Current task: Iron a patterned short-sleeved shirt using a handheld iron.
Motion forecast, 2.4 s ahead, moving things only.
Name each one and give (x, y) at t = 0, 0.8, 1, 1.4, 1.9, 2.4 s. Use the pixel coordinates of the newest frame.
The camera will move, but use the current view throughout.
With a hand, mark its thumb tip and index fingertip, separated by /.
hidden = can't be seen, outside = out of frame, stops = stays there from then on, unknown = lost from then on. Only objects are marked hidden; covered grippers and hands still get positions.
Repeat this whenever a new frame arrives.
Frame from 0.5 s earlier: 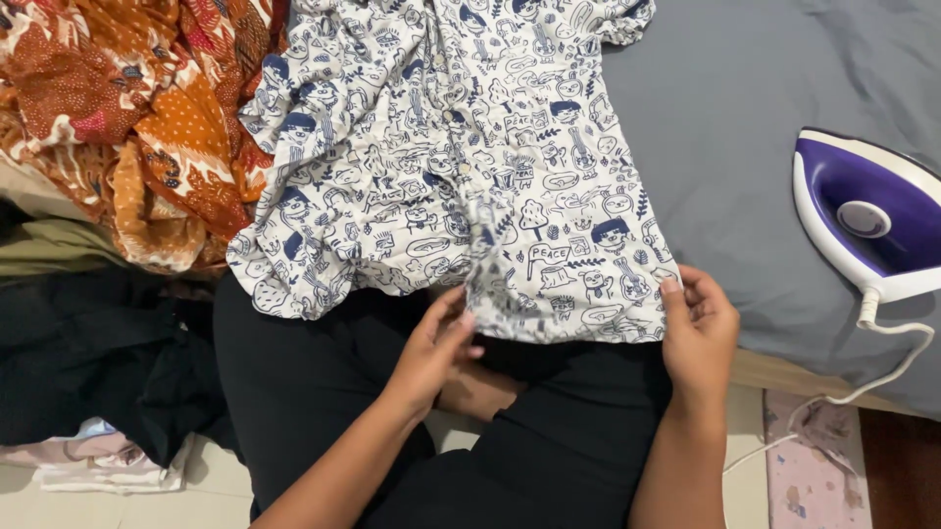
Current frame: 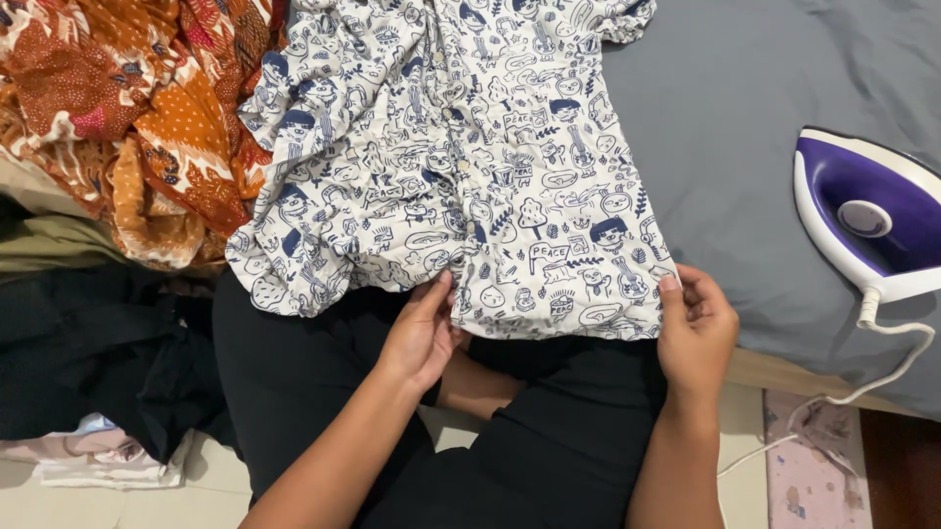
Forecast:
white and navy patterned shirt: (460, 151) (464, 152) (462, 151) (450, 130) (453, 138) (494, 158)
left hand: (442, 279)/(450, 281) (474, 387)/(471, 397) (492, 370)/(490, 366) (474, 296)/(472, 297) (439, 52)/(413, 14) outside
right hand: (667, 278)/(667, 266) (664, 277)/(668, 266) (663, 277)/(668, 267) (653, 281)/(666, 281) (638, 139)/(652, 131) (642, 16)/(647, 18)

